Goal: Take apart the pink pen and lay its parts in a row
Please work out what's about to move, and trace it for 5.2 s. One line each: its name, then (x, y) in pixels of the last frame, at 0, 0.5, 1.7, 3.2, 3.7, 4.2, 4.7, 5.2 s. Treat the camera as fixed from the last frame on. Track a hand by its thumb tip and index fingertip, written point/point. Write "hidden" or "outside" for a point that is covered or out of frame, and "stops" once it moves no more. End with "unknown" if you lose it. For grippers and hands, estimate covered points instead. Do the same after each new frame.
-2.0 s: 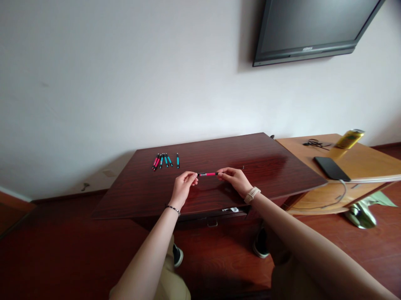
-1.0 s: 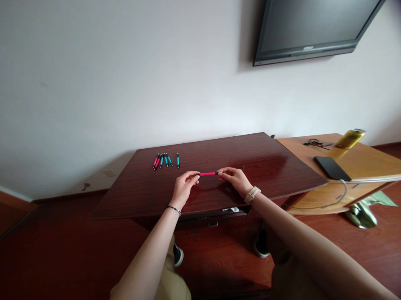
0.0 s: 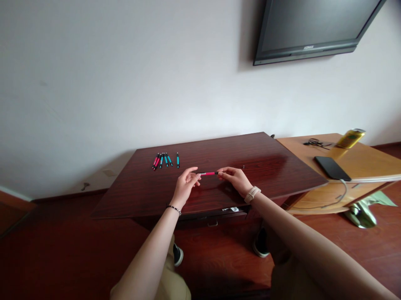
pink pen barrel: (207, 173) (207, 174) (199, 172) (203, 176) stops
black pen grip section: (217, 173) (216, 173) (230, 171) hidden hidden hidden hidden hidden
left hand: (199, 175)/(198, 174) (198, 174)/(199, 179) (188, 171)/(191, 181) (198, 177)/(198, 176) stops
right hand: (219, 174)/(218, 173) (219, 174)/(218, 173) (232, 172)/(232, 171) (224, 167)/(214, 171) stops

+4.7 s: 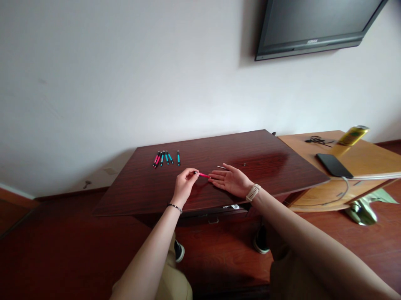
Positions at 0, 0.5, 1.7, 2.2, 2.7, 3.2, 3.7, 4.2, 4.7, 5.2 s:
pink pen barrel: (203, 175) (202, 174) (190, 170) stops
small white pen cam piece: hidden hidden hidden (217, 170) (217, 169) (213, 172) (206, 172) (207, 166) hidden hidden
left hand: (199, 174)/(198, 172) (197, 173)/(197, 172) (189, 174)/(188, 174) (192, 176)/(190, 180) (192, 177)/(188, 179) (208, 179)/(207, 177) (206, 174)/(207, 175) (202, 170)/(204, 171) (199, 171)/(202, 171) (198, 171)/(200, 172)
right hand: (222, 166)/(213, 171) (223, 166)/(214, 170) (219, 173)/(217, 169) (219, 172)/(219, 169) (218, 171)/(219, 170) (214, 173)/(214, 173) (208, 173)/(209, 172) (209, 166)/(209, 166) (210, 170)/(209, 171) (209, 171)/(208, 171)

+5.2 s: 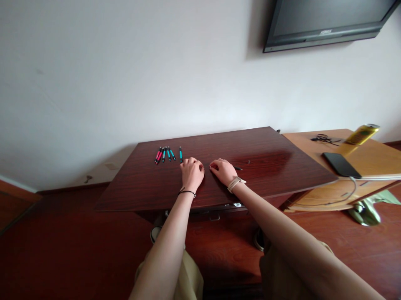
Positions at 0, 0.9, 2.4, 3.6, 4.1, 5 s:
black pen grip section: (239, 169) (239, 169) (239, 169) hidden (228, 166) (232, 172)
thin white ink refill: (227, 165) (227, 165) (227, 165) hidden (224, 164) (221, 173)
small dark pen tip cone: (249, 162) (249, 162) (249, 160) (214, 166) stops
left hand: (201, 168)/(203, 169) (200, 168)/(203, 169) (190, 176)/(195, 172) (190, 176)/(195, 172) (190, 175)/(194, 172) (209, 176)/(211, 172)
right hand: (212, 168)/(211, 168) (210, 168)/(209, 168) (250, 163)/(249, 158) (214, 166)/(215, 167) (226, 168)/(226, 163) (233, 173)/(228, 168)

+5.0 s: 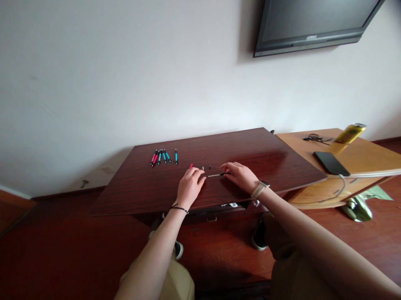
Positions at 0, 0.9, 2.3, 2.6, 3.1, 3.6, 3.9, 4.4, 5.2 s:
black pen grip section: (224, 173) (237, 169) (218, 166) stops
thin white ink refill: (215, 175) (204, 178) (202, 180) (203, 180) (203, 180) (203, 180) (202, 180) (204, 179) (212, 176)
left hand: (203, 178)/(205, 174) (196, 180)/(197, 182) (194, 182)/(196, 184) (194, 182)/(196, 185) (194, 182)/(196, 185) (194, 182)/(196, 185) (194, 182)/(196, 185) (198, 181)/(200, 183) (206, 179)/(207, 181)
right hand: (226, 175)/(221, 170) (239, 170)/(235, 166) (218, 165)/(219, 162) (216, 165)/(219, 164) (222, 168)/(218, 161) (217, 172)/(216, 160) (221, 169)/(217, 160) (212, 177)/(209, 176) (221, 176)/(219, 175)

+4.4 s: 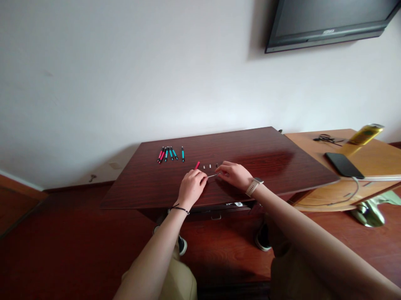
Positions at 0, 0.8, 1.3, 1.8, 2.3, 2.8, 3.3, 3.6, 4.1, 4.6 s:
thin white ink refill: (212, 176) (220, 174) (217, 172) (214, 174) (212, 174) (213, 174) (215, 173) (217, 169) (228, 168) (243, 162)
small metal pen spring: hidden (227, 172) (231, 169) (234, 162) stops
left hand: (206, 178)/(207, 180) (214, 176)/(215, 178) (209, 175)/(210, 177) (206, 176)/(207, 179) (204, 177)/(205, 179) (205, 177)/(206, 180) (207, 176)/(208, 179) (210, 175)/(211, 176) (221, 177)/(220, 178) (212, 177)/(212, 180)
right hand: (220, 174)/(217, 174) (229, 173)/(227, 172) (234, 170)/(232, 171) (238, 162)/(235, 163) (232, 165)/(232, 157) (232, 165)/(230, 157) (240, 166)/(238, 163) (235, 176)/(228, 170) (230, 176)/(223, 171) (245, 164)/(241, 163)

